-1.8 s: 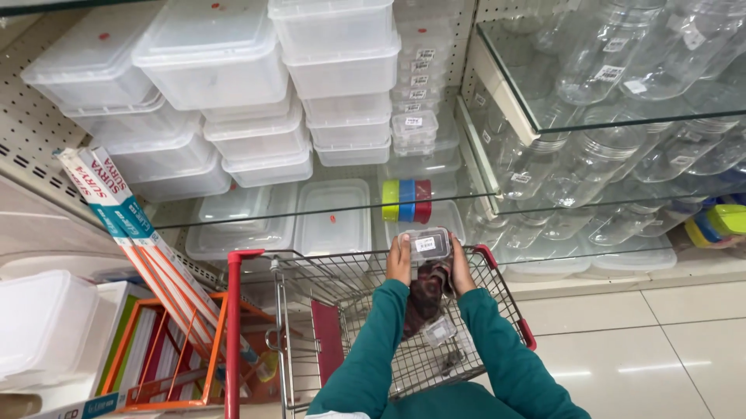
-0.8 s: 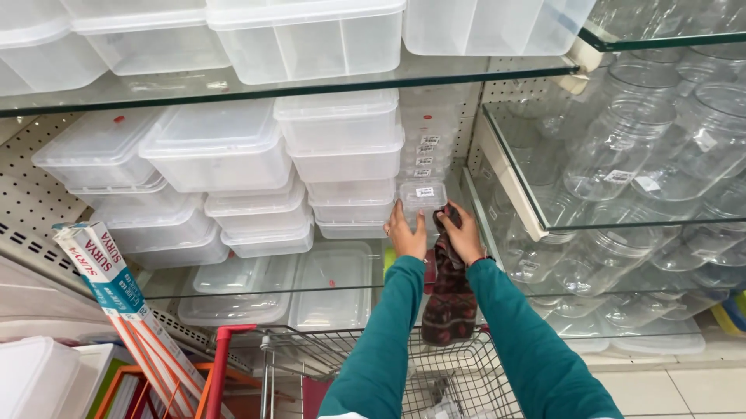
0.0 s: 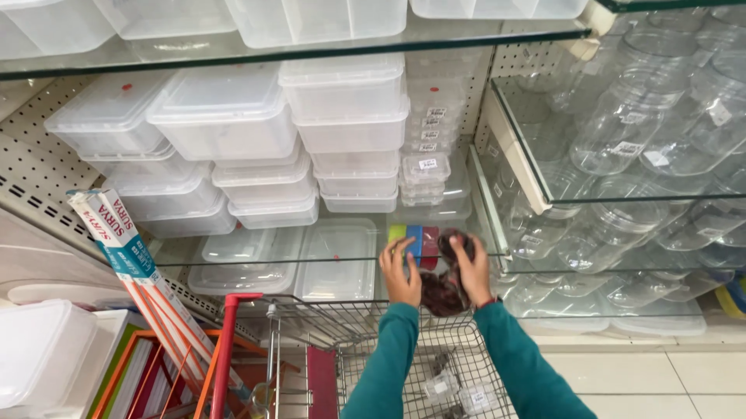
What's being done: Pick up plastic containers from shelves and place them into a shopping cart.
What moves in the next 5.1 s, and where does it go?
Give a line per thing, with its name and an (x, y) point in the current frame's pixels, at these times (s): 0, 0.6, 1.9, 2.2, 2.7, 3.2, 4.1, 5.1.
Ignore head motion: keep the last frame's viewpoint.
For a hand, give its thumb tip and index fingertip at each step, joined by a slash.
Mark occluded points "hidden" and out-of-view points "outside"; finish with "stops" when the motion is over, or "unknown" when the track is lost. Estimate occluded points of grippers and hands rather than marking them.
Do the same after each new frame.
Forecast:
dark patterned cloth: (446, 285) outside (394, 373) (418, 373) (453, 366) (476, 316) (476, 263) (444, 343)
small clear lidded container: hidden hidden (403, 370) (406, 351) (450, 319) (474, 226) (447, 164) (448, 161)
left hand: (410, 253)/(413, 240) outside/(361, 413) (395, 371)/(410, 368) (395, 350)/(385, 344) (427, 323)/(424, 317) (458, 233)/(439, 225) (454, 188)/(435, 160) (385, 350)/(384, 334)
right hand: (454, 241)/(459, 236) (415, 399)/(416, 383) (392, 387)/(387, 364) (425, 347)/(426, 326) (493, 309)/(473, 307) (496, 244)/(507, 230) (494, 187)/(501, 189) (463, 316)/(457, 305)

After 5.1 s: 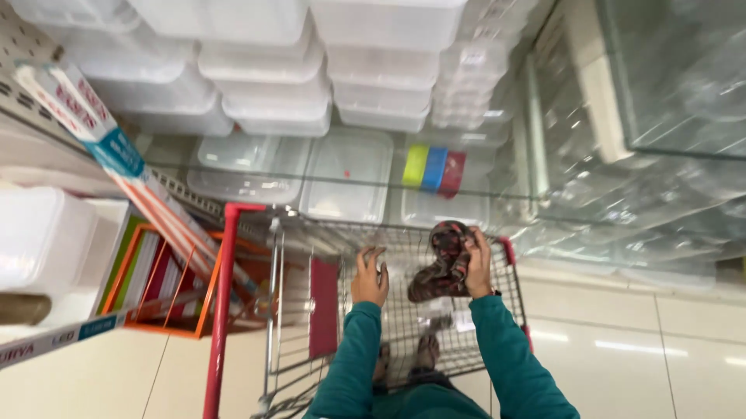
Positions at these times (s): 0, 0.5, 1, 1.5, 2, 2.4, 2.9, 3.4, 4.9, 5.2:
dark patterned cloth: (443, 265) (405, 347) (404, 333) (406, 314) (455, 349) (501, 311) (531, 223) (535, 166) (464, 325) (466, 309)
small clear lidded container: hidden (356, 323) (355, 317) (408, 304) (446, 294) (493, 266) (567, 135) (541, 46) hidden hidden
small clear lidded container: hidden hidden hidden hidden hidden hidden hidden hidden (414, 273) (440, 286)
left hand: (382, 264)/(383, 249) (368, 345)/(348, 328) (368, 338)/(365, 311) (404, 295)/(427, 300) (446, 304)/(432, 246) (487, 275)/(479, 216) (523, 155)/(553, 112) (501, 69)/(528, 36) (408, 278)/(395, 266) (432, 290)/(423, 288)
right hand: (469, 242)/(464, 230) (400, 339)/(404, 326) (412, 328)/(415, 320) (406, 320)/(409, 299) (489, 289)/(496, 279) (525, 231)/(534, 220) (570, 135)/(568, 126) (567, 59)/(563, 53) (471, 311)/(471, 310) (474, 297)/(479, 292)

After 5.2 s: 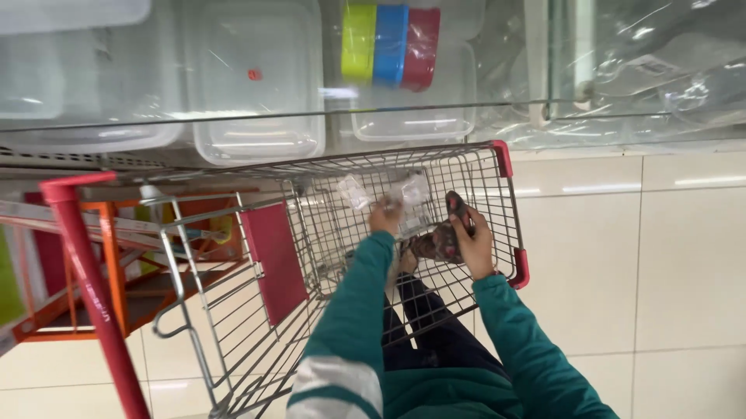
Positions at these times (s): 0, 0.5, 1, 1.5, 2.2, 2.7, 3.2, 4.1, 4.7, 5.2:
dark patterned cloth: (444, 236) (462, 259) (517, 228) (548, 232) (599, 144) (599, 144) (541, 75) (420, 250) (393, 242) (393, 278)
small clear lidded container: (409, 191) (426, 217) (492, 215) (580, 93) hidden hidden hidden hidden hidden hidden
small clear lidded container: (353, 193) (353, 193) hidden hidden hidden hidden hidden (354, 187) (387, 224) (377, 263)
left hand: (401, 200)/(390, 196) (413, 223)/(399, 205) (456, 182)/(451, 162) (612, 131)/(552, 50) unknown
right hand: (453, 216)/(459, 206) (452, 215)/(463, 196) (564, 165)/(507, 146) (659, 8)/outside unknown

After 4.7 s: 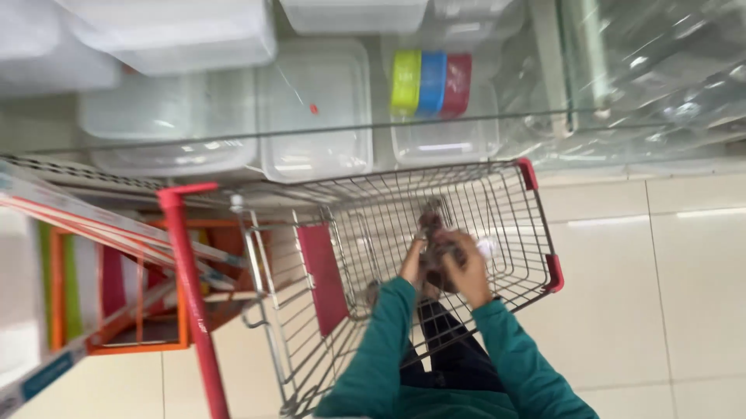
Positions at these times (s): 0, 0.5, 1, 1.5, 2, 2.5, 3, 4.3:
dark patterned cloth: (437, 250) (465, 246) (512, 283) (542, 214) (681, 114) (734, 136) (734, 136) (557, 194)
small clear lidded container: (424, 242) (441, 222) (505, 177) (577, 134) outside outside outside hidden
left hand: (422, 238)/(429, 231) (432, 192)/(447, 180) (526, 181)/(489, 138) (601, 158)/(573, 104) outside outside outside (460, 201)/(467, 189)
right hand: (446, 255)/(442, 235) (457, 259)/(456, 225) (595, 180)/(535, 161) (653, 113)/(611, 105) (628, 16)/outside outside outside (549, 194)/(552, 181)

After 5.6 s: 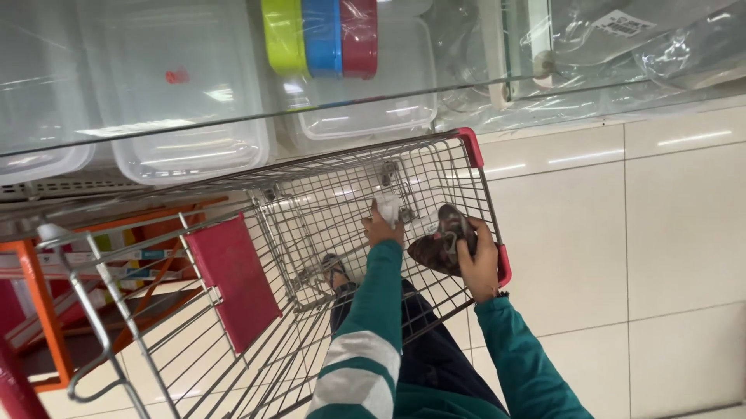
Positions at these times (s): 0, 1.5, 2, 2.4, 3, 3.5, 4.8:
dark patterned cloth: (444, 244) (567, 182) hidden hidden hidden (498, 159) (457, 236)
small clear lidded container: (388, 209) outside hidden hidden hidden hidden hidden
left hand: (397, 220)/(369, 200) (282, 11)/outside unknown
right hand: (461, 242)/(466, 223) outside unknown

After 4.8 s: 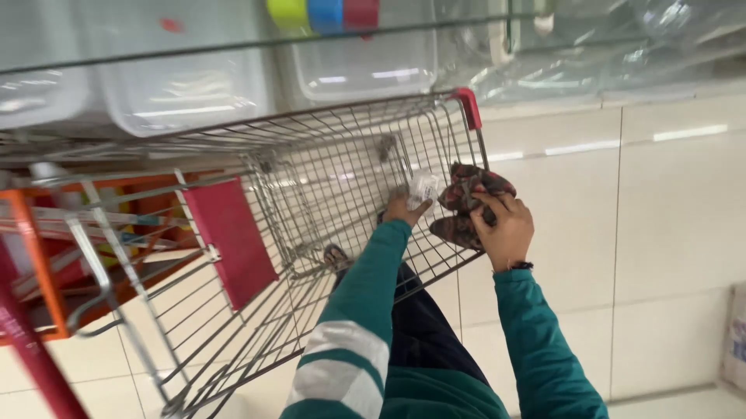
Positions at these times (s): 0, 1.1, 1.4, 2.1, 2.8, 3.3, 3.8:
dark patterned cloth: (469, 207) (489, 313) (512, 291) (477, 252) outside stops
small clear lidded container: (424, 189) (440, 137) (440, 76) (426, 49) hidden hidden hidden
left hand: (430, 205)/(408, 193) (401, 141)/(425, 137) (432, 67)/(424, 24) (426, 31)/outside unknown
right hand: (479, 207)/(479, 194) (539, 87)/(488, 74) (550, 43)/(493, 54) (449, 120)/(430, 126) unknown

